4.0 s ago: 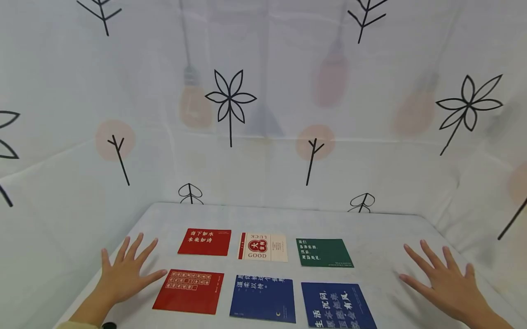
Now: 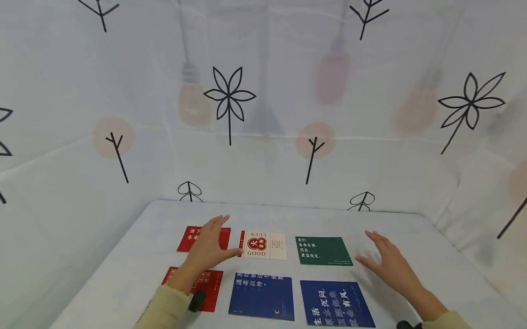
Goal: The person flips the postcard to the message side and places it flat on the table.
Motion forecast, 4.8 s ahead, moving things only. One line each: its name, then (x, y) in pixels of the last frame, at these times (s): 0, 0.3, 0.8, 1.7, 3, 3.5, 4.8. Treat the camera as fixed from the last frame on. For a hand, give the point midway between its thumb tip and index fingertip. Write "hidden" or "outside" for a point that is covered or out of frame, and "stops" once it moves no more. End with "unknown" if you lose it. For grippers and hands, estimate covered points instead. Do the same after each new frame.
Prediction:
left hand: (241, 234) (247, 233) (256, 234) (271, 237) (298, 242) (305, 244) (308, 248)
right hand: (369, 246) (366, 244) (359, 243) (352, 242) (349, 241) (348, 244) (350, 248)

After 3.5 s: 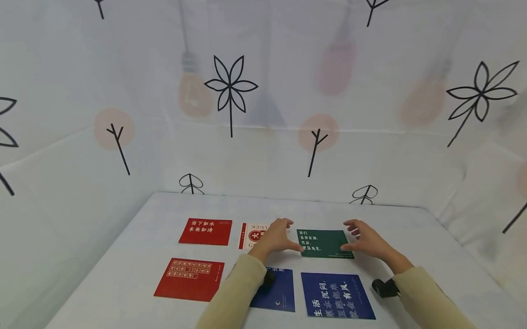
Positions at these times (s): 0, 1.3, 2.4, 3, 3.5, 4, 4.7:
green postcard with white back: (324, 244) (324, 242) (327, 237) (327, 233) stops
left hand: (306, 237) (310, 242) (310, 235) (310, 233) (310, 231) (310, 227) (309, 227)
right hand: (350, 238) (351, 242) (361, 242) (363, 235) stops

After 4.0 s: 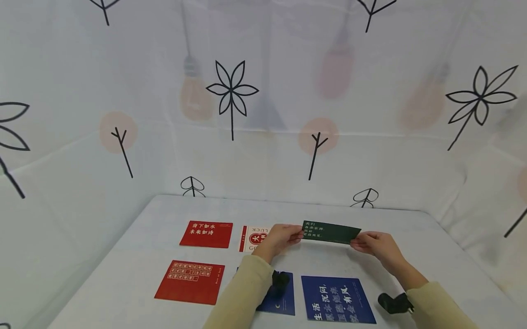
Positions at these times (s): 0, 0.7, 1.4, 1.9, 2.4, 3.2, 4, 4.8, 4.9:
green postcard with white back: (330, 232) (328, 232) (328, 236) (327, 238) (326, 240) (325, 244) stops
left hand: (310, 230) (309, 230) (309, 231) (309, 234) (309, 238) (308, 246) (308, 245) (312, 241) (312, 242)
right hand: (365, 237) (363, 236) (362, 237) (362, 237) (360, 240) (359, 245) stops

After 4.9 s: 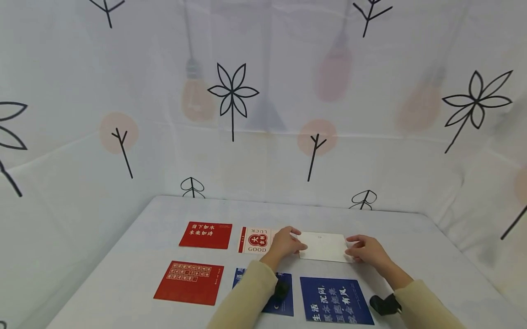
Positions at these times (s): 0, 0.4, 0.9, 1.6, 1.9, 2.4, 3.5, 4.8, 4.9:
blue postcard with large lettering and white back: (335, 300) (335, 300) (335, 300) (335, 300) (335, 300) (335, 300) (335, 298) (332, 277) (332, 276)
left hand: (311, 242) (311, 246) (313, 252) (314, 264) (312, 271) (312, 283) (312, 293) (310, 277) (310, 276)
right hand: (357, 248) (358, 251) (361, 257) (361, 268) (364, 274) (363, 289) (368, 293) (370, 282) (371, 281)

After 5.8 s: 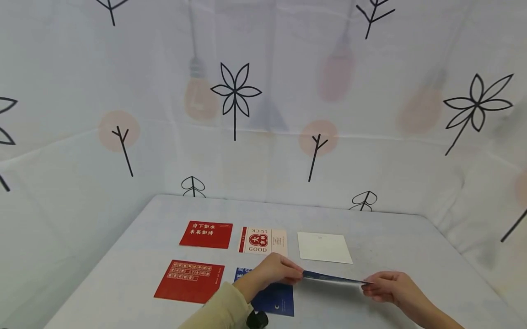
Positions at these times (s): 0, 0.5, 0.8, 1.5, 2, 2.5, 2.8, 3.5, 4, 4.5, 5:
blue postcard with large lettering and white back: (333, 279) (337, 285) (337, 285) (338, 289) (339, 291) (337, 291) (332, 286) stops
left hand: (311, 277) (312, 282) (312, 282) (311, 283) (312, 286) (310, 286) (310, 283) (300, 266) (288, 257) (273, 252) (262, 247)
right hand: (374, 283) (373, 286) (372, 286) (371, 288) (372, 293) (371, 293) (371, 292) (359, 279) (341, 271) (328, 265) (320, 259)

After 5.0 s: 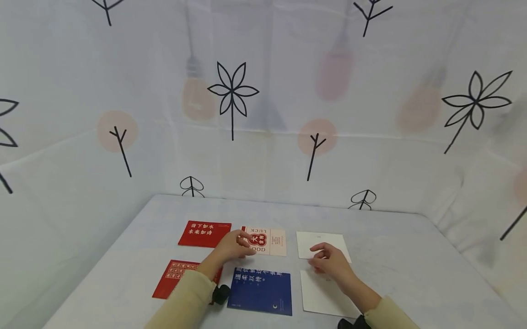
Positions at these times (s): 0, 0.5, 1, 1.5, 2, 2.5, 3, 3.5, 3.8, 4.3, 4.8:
cream and red GOOD LUCK postcard: (263, 240) (263, 240) (263, 240) (263, 240) (263, 239) (263, 238) (263, 237) (262, 236) (262, 232) (262, 228) (261, 225)
left hand: (260, 246) (253, 241) (250, 237) (249, 237) (247, 237) (248, 237) (248, 236) (247, 235) (245, 236) (244, 230) (244, 229)
right hand: (319, 259) (309, 251) (302, 245) (296, 239) (292, 237) (292, 238) (292, 237) (292, 235) (292, 237) (293, 231) (294, 227)

